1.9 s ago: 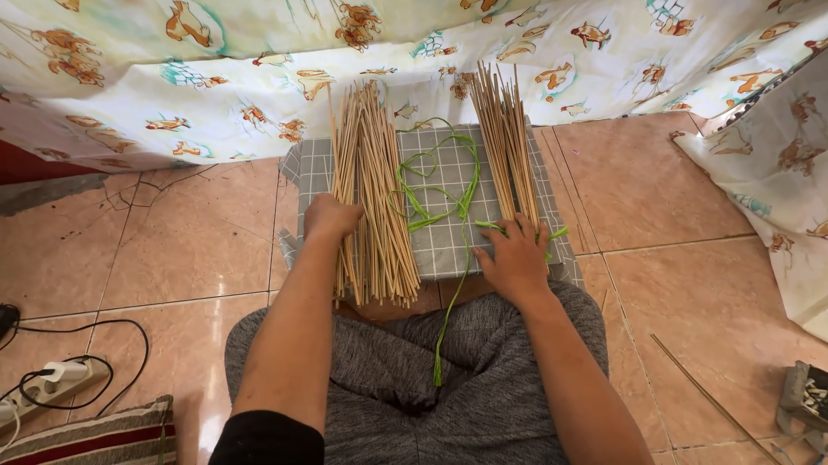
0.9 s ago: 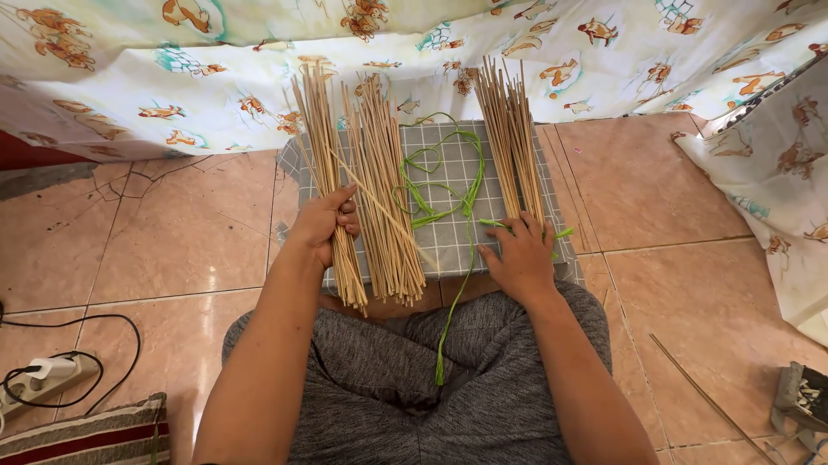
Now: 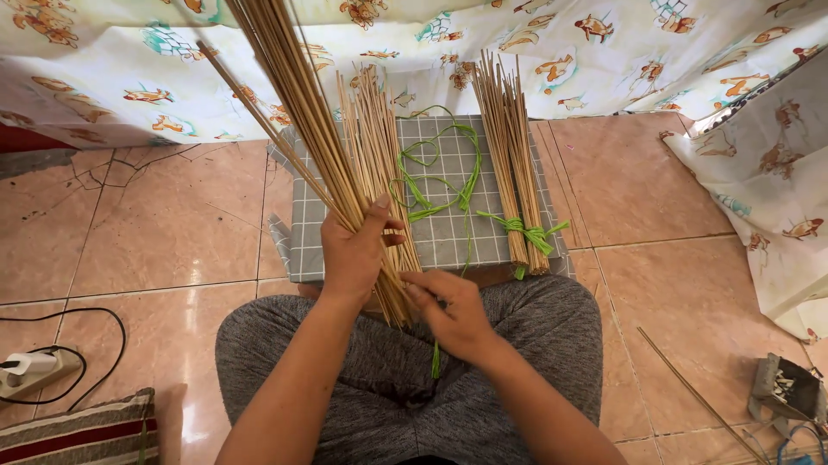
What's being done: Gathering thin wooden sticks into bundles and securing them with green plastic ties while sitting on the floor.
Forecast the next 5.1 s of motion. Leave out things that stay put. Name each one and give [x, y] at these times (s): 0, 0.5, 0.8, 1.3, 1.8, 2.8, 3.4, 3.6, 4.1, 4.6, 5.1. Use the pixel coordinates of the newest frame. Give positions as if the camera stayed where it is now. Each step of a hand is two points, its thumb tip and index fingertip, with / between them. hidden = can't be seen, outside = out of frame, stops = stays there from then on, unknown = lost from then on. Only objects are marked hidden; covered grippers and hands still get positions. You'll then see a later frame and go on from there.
bundle of thin wooden sticks: [317, 136] [581, 106] [616, 99] [538, 111] [538, 93] [525, 99] [514, 104] [504, 103] [524, 98] [541, 101] [536, 105]
left hand: [384, 192]/[380, 205] [483, 208]/[489, 187] [492, 211]/[474, 177] [473, 208]/[463, 198] [480, 203]/[469, 196] [472, 207]/[463, 224] [464, 216]/[461, 226] [464, 215]/[460, 226] [471, 209]/[461, 231] [464, 209]/[466, 205] [455, 214]/[456, 214]
right hand: [412, 286]/[399, 275] [429, 203]/[445, 150] [492, 151]/[563, 69] [454, 165]/[472, 129] [453, 158]/[459, 150] [442, 169]/[451, 160] [438, 181]/[441, 172] [436, 181]/[440, 176] [429, 172]/[447, 167] [441, 164]/[443, 162] [440, 169]/[439, 172]

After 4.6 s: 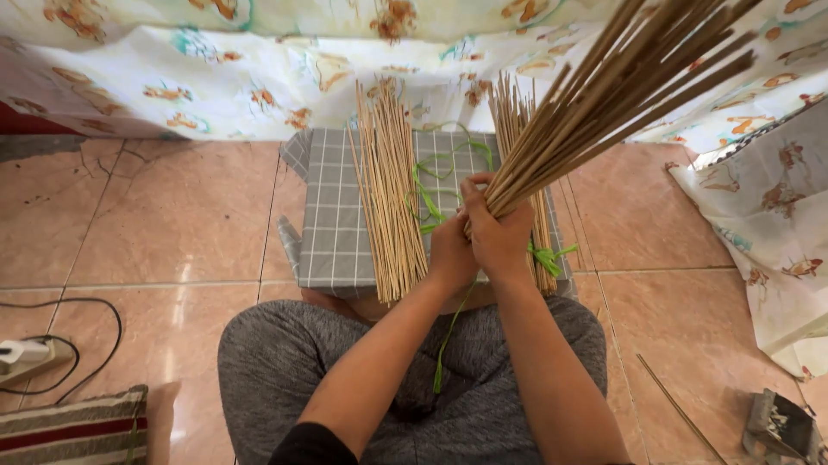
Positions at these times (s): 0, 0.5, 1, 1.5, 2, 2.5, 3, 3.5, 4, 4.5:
bundle of thin wooden sticks: [569, 129] [562, 132] [554, 139] [578, 149] [500, 148] [520, 149] [565, 153] [468, 155] [361, 155] [338, 129]
green plastic tie: [452, 325] [452, 325] [452, 325] [452, 325] [452, 325] [452, 325] [452, 325] [452, 325] [448, 304] [494, 226]
left hand: [482, 228]/[484, 223] [472, 231]/[472, 231] [491, 233]/[486, 233] [514, 248]/[499, 250] [497, 227]/[488, 209] [498, 243]/[488, 230] [500, 249]/[490, 241] [470, 245]/[468, 256] [392, 190]/[396, 233] [387, 171]/[419, 180]
right hand: [468, 183]/[470, 180] [466, 187]/[464, 190] [459, 197]/[466, 196] [490, 177]/[512, 162] [454, 205]/[459, 198] [468, 204]/[467, 195] [488, 202]/[480, 193] [534, 199]/[574, 158] [482, 290]/[468, 282] [477, 258]/[460, 251]

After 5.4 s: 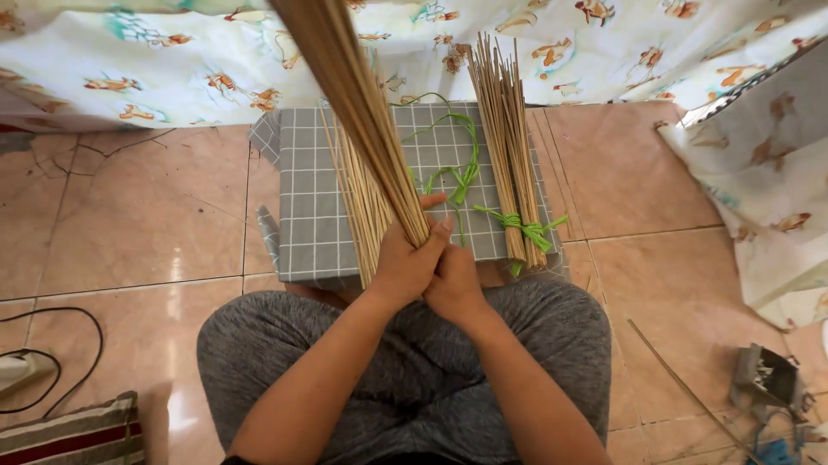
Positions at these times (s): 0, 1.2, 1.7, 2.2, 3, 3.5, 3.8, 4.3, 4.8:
bundle of thin wooden sticks: [369, 136] [274, 300] [289, 320] [287, 318] [162, 324] [139, 375] [204, 357] [211, 365] [202, 366]
green plastic tie: [461, 232] [510, 173] [411, 201] [411, 210] [400, 298] [368, 292] [401, 346] [424, 357] [411, 382]
left hand: [449, 223]/[446, 202] [402, 247]/[368, 278] [417, 249]/[386, 206] [425, 247]/[420, 246] [395, 310]/[370, 301] [350, 303]/[344, 303] [386, 344]/[377, 342] [394, 351]/[384, 341] [383, 373]/[380, 362]
right hand: [413, 258]/[411, 255] [462, 224]/[462, 205] [424, 239]/[423, 251] [412, 255]/[410, 258] [451, 281]/[441, 287] [409, 335]/[406, 342] [403, 281]/[397, 283] [433, 297]/[423, 291] [436, 279]/[424, 266]

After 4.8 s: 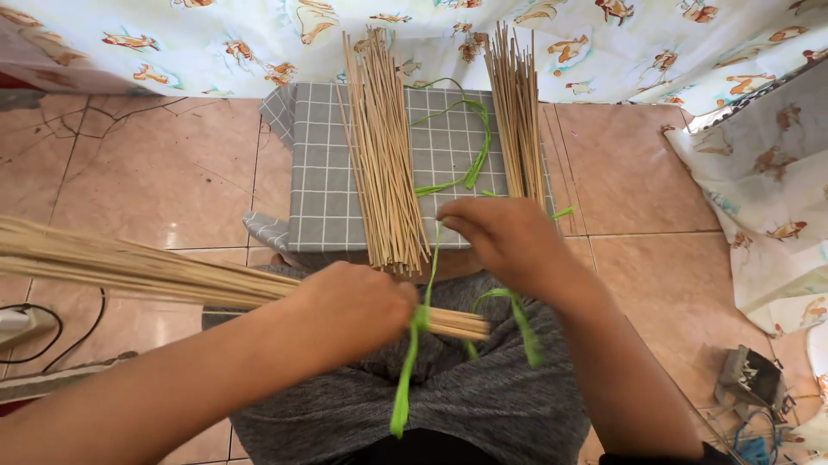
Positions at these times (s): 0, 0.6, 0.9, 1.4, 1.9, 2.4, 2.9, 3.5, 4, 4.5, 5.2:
bundle of thin wooden sticks: [213, 282] [233, 277] [250, 296] [283, 309] [299, 307] [303, 312] [386, 352] [404, 305] [401, 292] [405, 292] [408, 289]
green plastic tie: [420, 316] [426, 289] [444, 345] [456, 342] [473, 345] [478, 318] [457, 258] [448, 207] [440, 192] [452, 196] [453, 183]
left hand: [387, 313]/[385, 304] [400, 293]/[382, 284] [416, 353]/[396, 335] [437, 353]/[414, 330] [445, 360]/[427, 335] [451, 338]/[437, 322] [450, 239]/[464, 261] [442, 204]/[436, 199] [433, 193]/[435, 184] [443, 202]/[439, 198] [443, 192]/[441, 183]
right hand: [454, 226]/[443, 214] [437, 323]/[428, 324] [484, 283]/[481, 278] [471, 287]/[464, 289] [488, 272]/[478, 275] [485, 282]/[485, 289] [464, 257]/[469, 278] [445, 185]/[459, 207] [445, 189]/[449, 176] [443, 191]/[450, 182] [452, 187]/[454, 166]

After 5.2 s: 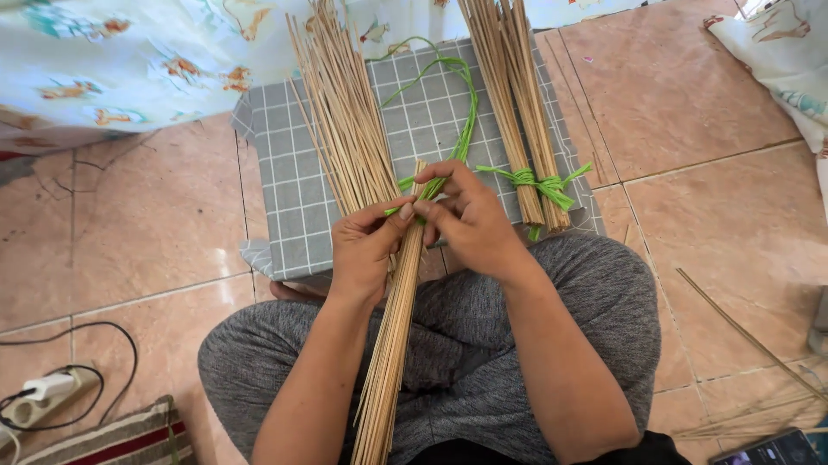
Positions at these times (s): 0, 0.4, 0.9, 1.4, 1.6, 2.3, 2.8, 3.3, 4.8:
bundle of thin wooden sticks: [392, 329] [393, 345] [390, 353] [395, 349] [395, 345] [394, 339] [395, 341] [395, 345] [456, 303]
green plastic tie: [420, 198] [423, 237] [420, 212] [420, 211] [421, 210] [417, 217] [417, 232] [415, 225] [566, 146]
left hand: [411, 210]/[409, 199] [420, 229]/[427, 223] [413, 227]/[418, 222] [412, 223]/[418, 225] [413, 225]/[419, 224] [413, 219]/[413, 218] [409, 222]/[426, 244] [412, 218]/[424, 230] [338, 209]/[338, 179]
right hand: [420, 204]/[417, 179] [430, 199]/[430, 196] [433, 240]/[442, 159] [422, 226]/[418, 218] [427, 225]/[418, 218] [432, 223]/[433, 211] [430, 237]/[419, 221] [427, 227]/[424, 224] [525, 190]/[518, 186]

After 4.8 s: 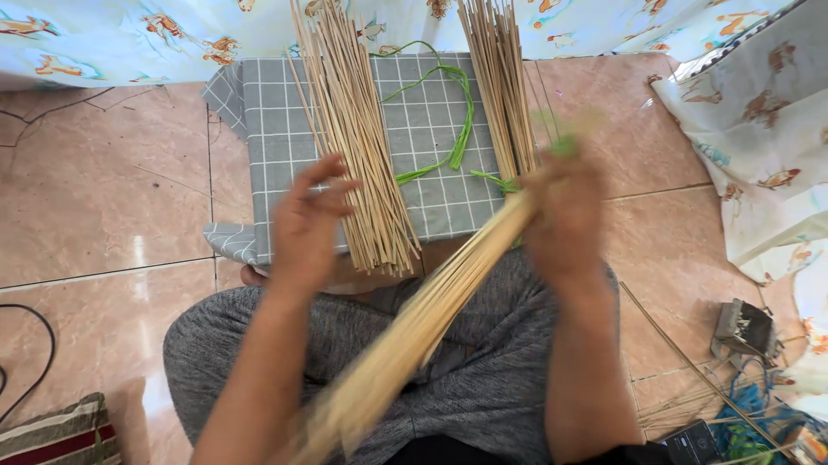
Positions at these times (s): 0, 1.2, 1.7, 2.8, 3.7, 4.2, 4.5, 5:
bundle of thin wooden sticks: [446, 291] [509, 109] stops
green plastic tie: [564, 146] [513, 188] [528, 182] stops
bunch of loose wooden sticks: [360, 145] [360, 145] [364, 138] [345, 140] [416, 151] [418, 146] [436, 148] [426, 148]
small bunch of loose wooden sticks: hidden hidden hidden hidden [335, 134] [327, 126] [325, 124] [315, 127]
left hand: [337, 187]/[340, 156] [360, 203]/[330, 186] [370, 204]/[330, 188] [370, 205]/[337, 194] [362, 201]/[322, 167] [339, 190]/[306, 155] [324, 179]/[305, 161] [328, 171]/[295, 167]
right hand: [519, 186]/[515, 181] [524, 173]/[531, 145] [393, 231]/[419, 201] [386, 238]/[390, 230] [399, 225]/[399, 228] [395, 221]/[397, 219] stops

